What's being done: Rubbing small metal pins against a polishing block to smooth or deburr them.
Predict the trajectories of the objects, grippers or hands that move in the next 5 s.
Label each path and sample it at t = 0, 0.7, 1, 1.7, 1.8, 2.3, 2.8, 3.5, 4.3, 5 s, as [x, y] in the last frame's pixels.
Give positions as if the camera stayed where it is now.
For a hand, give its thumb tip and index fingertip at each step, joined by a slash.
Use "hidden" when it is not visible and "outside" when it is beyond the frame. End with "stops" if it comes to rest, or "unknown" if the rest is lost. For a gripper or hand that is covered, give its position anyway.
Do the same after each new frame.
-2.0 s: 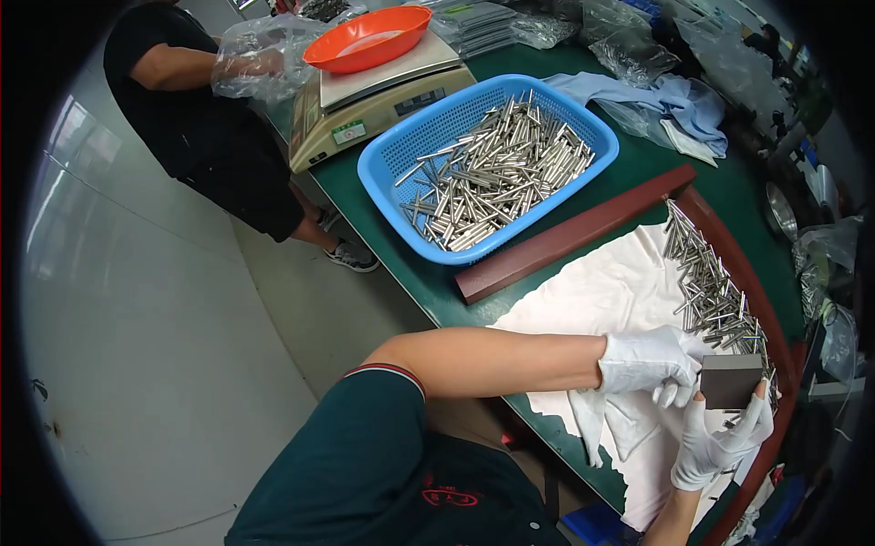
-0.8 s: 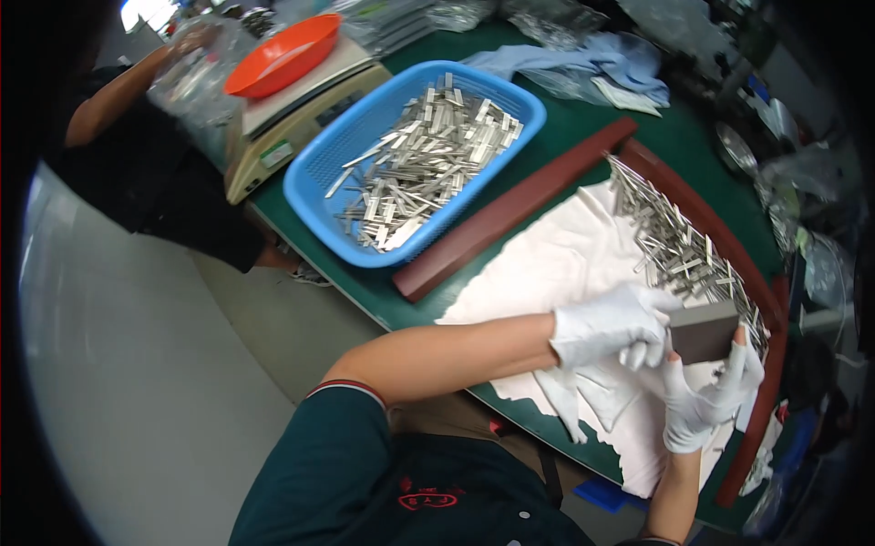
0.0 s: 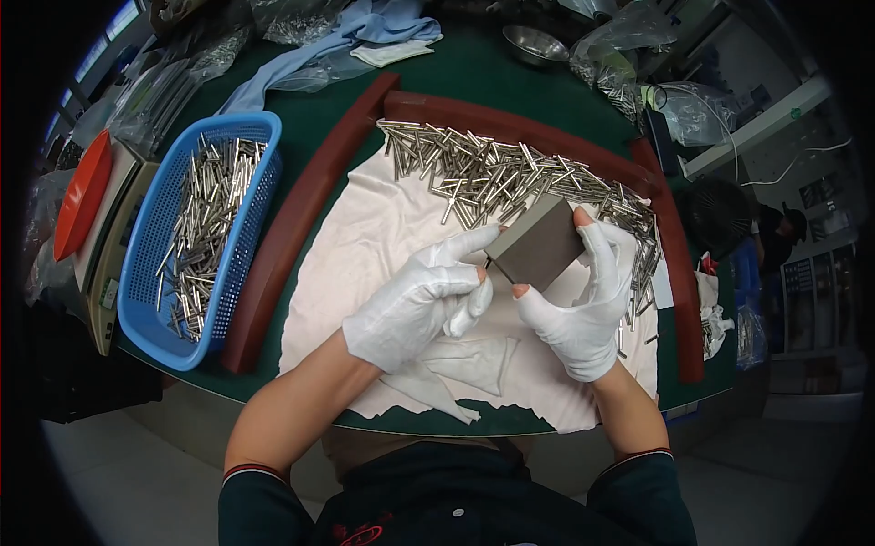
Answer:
gray rectangular polishing block: [537, 243] [540, 248] [535, 251] [533, 253] [531, 249] [546, 247] [547, 247] [535, 248] [553, 228] [553, 229]
left hand: [475, 270]/[501, 232] [477, 264]/[505, 253] [475, 265]/[498, 254] [485, 284]/[509, 261] [494, 307]/[518, 281] [476, 284]/[505, 250] [477, 282]/[500, 248] [481, 294]/[509, 278] [497, 289]/[525, 264] [500, 293]/[527, 274]
right hand: [519, 288]/[574, 209] [516, 290]/[581, 216] [509, 292]/[574, 216] [509, 297]/[580, 222] [504, 292]/[572, 213] [527, 289]/[589, 213] [522, 293]/[592, 215] [510, 292]/[577, 216] [538, 274]/[589, 211] [544, 269]/[588, 213]

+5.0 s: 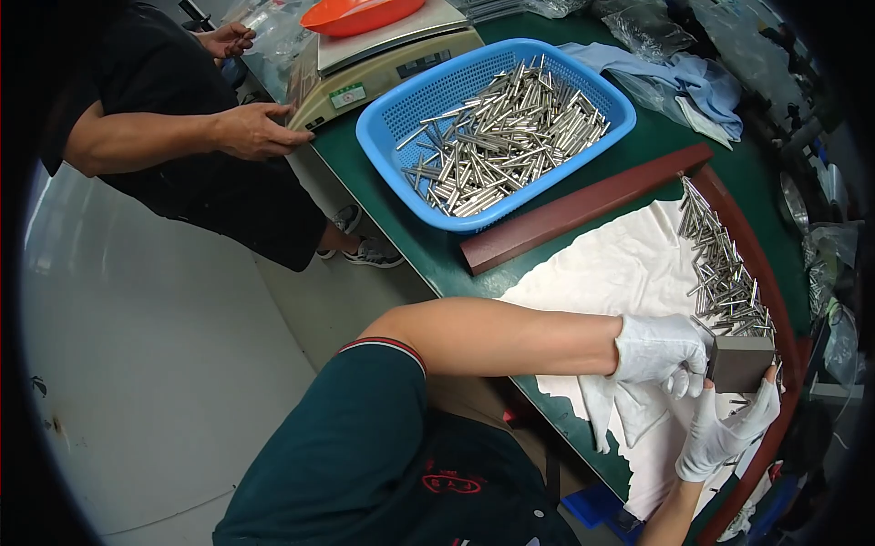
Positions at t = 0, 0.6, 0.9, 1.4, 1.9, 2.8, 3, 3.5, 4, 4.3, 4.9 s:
gray rectangular polishing block: [741, 363] [738, 363] [737, 366] [738, 368] [730, 362] [741, 365] [741, 364] [729, 360] stops
small silver metal pin: hidden [704, 363] [704, 366] [704, 343] [698, 346] [711, 325] [709, 331] [698, 341] [689, 361] [689, 357] [696, 353]
left hand: [692, 379]/[709, 381] [690, 373]/[704, 375] [693, 365]/[712, 365] [689, 348]/[708, 337] [688, 349]/[705, 337] [705, 339]/[712, 311] [704, 346]/[710, 315] [695, 351]/[700, 328] [693, 353]/[694, 352] [686, 360]/[693, 356] [694, 360]/[693, 361]
right hand: [712, 385]/[768, 371] [709, 384]/[768, 370] [703, 385]/[774, 373] [703, 386]/[776, 368] [694, 383]/[767, 360] [708, 389]/[777, 364] [711, 386]/[774, 362] [696, 387]/[762, 355] [695, 381]/[762, 352] stops

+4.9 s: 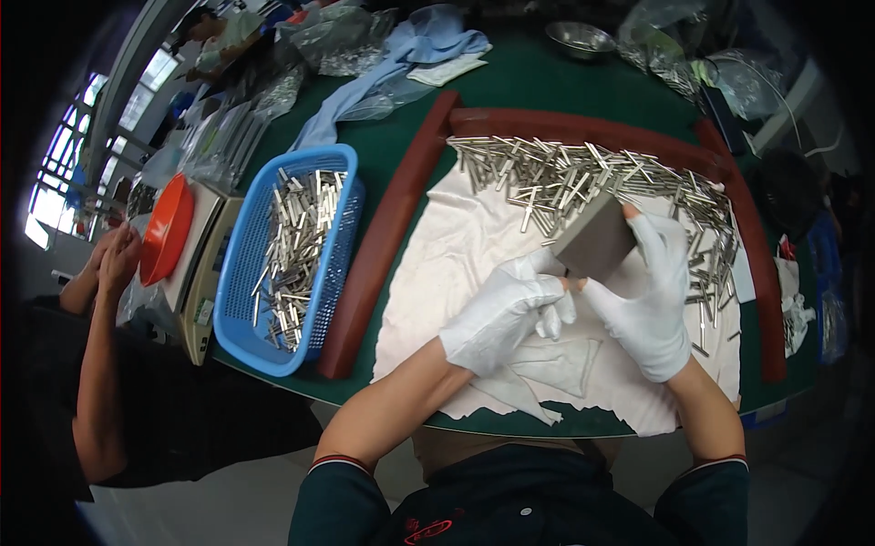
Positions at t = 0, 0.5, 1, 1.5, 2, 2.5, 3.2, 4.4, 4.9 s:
gray rectangular polishing block: [596, 239] [607, 237] [608, 241] [608, 243] [602, 246] [603, 229] [640, 213] [747, 175] [730, 178]
left hand: [565, 279]/[574, 275] [572, 289]/[593, 266] [573, 288]/[594, 263] [568, 300]/[590, 272] [570, 287]/[587, 270] [557, 277]/[576, 246] [550, 280]/[562, 241] [249, 290]/[249, 275] [553, 194]/[576, 175]
right hand: [592, 282]/[625, 204] [605, 282]/[635, 199] [609, 282]/[633, 205] [602, 281]/[644, 211] [598, 285]/[636, 217] [591, 275]/[639, 198] [612, 256]/[679, 193] [739, 184]/[759, 178] [720, 187]/[741, 180]

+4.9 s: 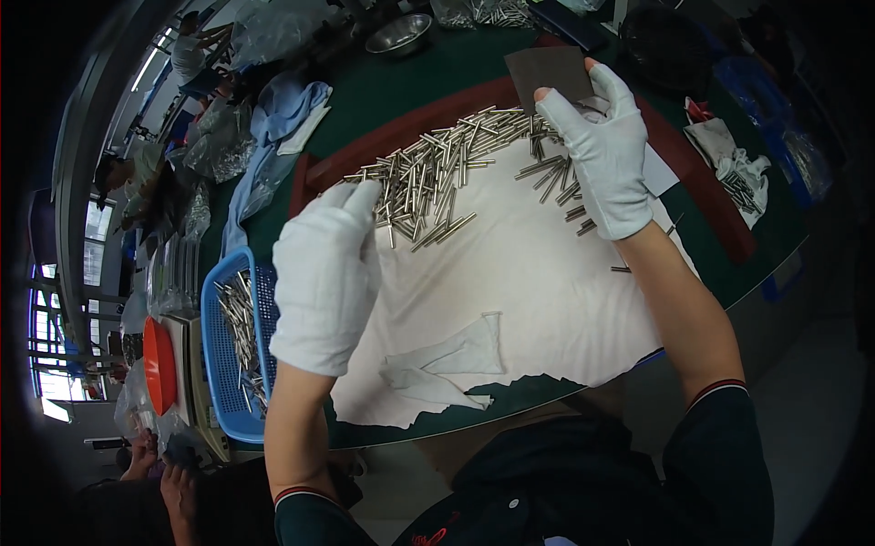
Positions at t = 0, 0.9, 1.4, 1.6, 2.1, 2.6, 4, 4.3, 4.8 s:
gray rectangular polishing block: [550, 79] [539, 82] [535, 83] [537, 81] [535, 85] [518, 110] [433, 232] stops
small silver metal pin: hidden hidden hidden hidden hidden [399, 246] [412, 262] [409, 264] [395, 277]
left hand: [358, 218]/[370, 190] [428, 194]/[444, 175] [451, 176]/[461, 171] [450, 176]/[460, 172] [457, 175]/[459, 163] [395, 267]/[402, 235] [406, 295]/[404, 242] [408, 300]/[408, 240] [385, 299]/[420, 249]
right hand: [528, 99]/[576, 71] [520, 105]/[571, 78] [517, 106]/[567, 78] [519, 107]/[569, 77] [517, 108]/[565, 76] [503, 131]/[545, 90] [467, 267]/[431, 181] [466, 277]/[424, 195] [459, 280]/[421, 192]

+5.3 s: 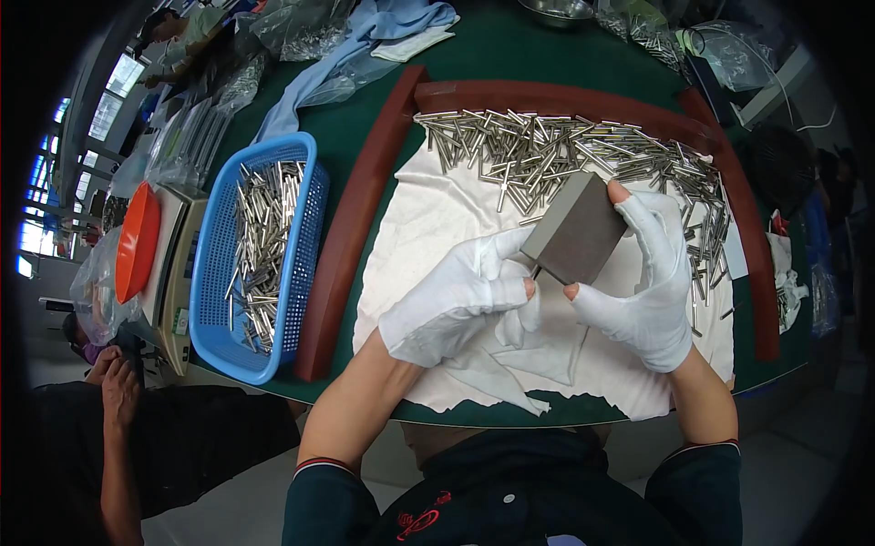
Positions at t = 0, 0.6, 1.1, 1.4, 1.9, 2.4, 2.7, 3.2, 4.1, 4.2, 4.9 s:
gray rectangular polishing block: [576, 229] [576, 231] [573, 232] [569, 231] [583, 226] [595, 221] [584, 230] [569, 228] [574, 225] [603, 211] [582, 231]
small silver metal pin: [539, 268] [538, 269] [537, 271] [547, 285] [548, 281] [516, 233] [528, 241] [540, 262] [559, 297] [569, 285] [531, 257]
left hand: [541, 293]/[556, 248] [541, 287]/[550, 254] [539, 278]/[549, 244] [542, 289]/[551, 246] [540, 289]/[553, 243] [515, 262]/[517, 207] [517, 270]/[531, 220] [546, 286]/[547, 249] [556, 306]/[566, 284] [555, 296]/[568, 265] [513, 269]/[532, 216]

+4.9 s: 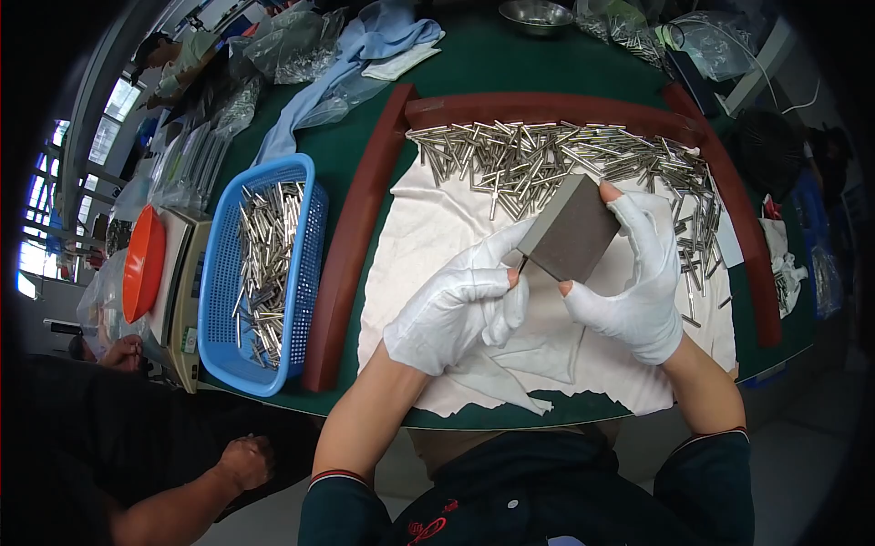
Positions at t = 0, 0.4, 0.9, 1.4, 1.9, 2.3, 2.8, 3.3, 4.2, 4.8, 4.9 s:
small silver metal pin: [524, 259] [523, 255] [529, 258] [534, 267] [529, 261] [526, 256] [531, 265] [538, 273] [529, 271] [541, 281] [537, 280]
left hand: [505, 271]/[523, 221] [512, 270]/[526, 226] [520, 276]/[533, 239] [515, 268]/[531, 236] [531, 290]/[548, 255] [504, 279]/[536, 229] [521, 276]/[533, 231] [528, 278]/[543, 245] [530, 286]/[533, 231] [546, 292]/[553, 261] [535, 284]/[545, 244]

